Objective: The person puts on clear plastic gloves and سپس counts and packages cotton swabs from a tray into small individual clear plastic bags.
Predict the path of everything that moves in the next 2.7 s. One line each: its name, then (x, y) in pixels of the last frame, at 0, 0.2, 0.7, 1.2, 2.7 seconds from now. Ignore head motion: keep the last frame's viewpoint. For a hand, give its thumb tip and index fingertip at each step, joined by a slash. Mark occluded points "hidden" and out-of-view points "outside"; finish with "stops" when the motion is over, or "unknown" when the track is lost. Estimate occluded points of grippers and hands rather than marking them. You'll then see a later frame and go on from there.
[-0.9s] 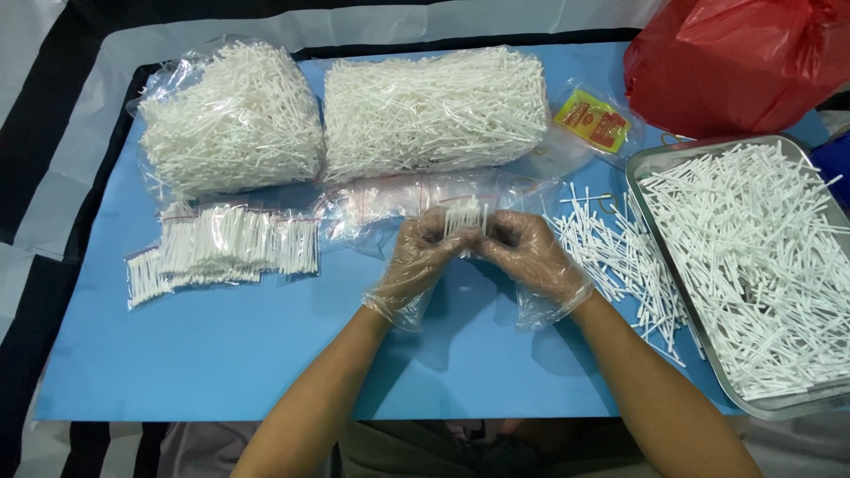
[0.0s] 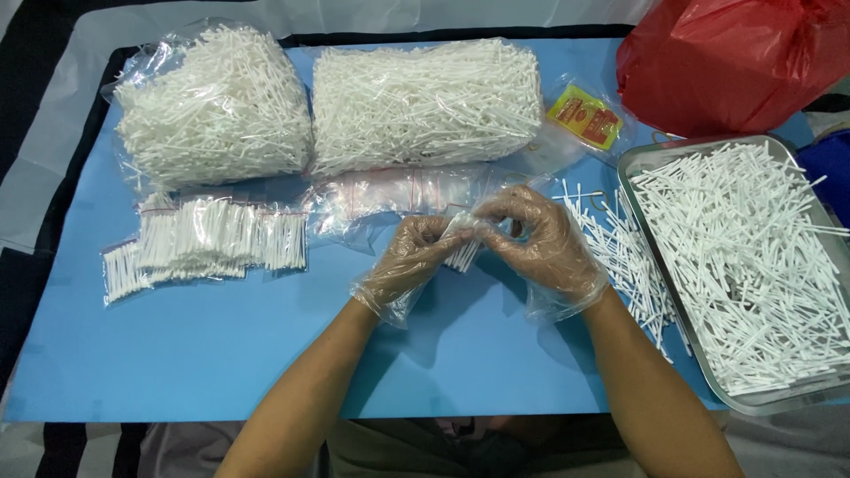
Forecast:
small clear bag of cotton swabs: (464, 242) (465, 244) (464, 246) (466, 250) (286, 250)
left hand: (471, 238)/(467, 242) (471, 241)/(467, 256) (471, 241)/(455, 258) (469, 247)/(467, 257) (283, 255)/(264, 236)
right hand: (479, 228)/(476, 214) (481, 234)/(469, 211) (488, 234)/(469, 205) (488, 230)/(483, 224) (307, 260)/(315, 249)

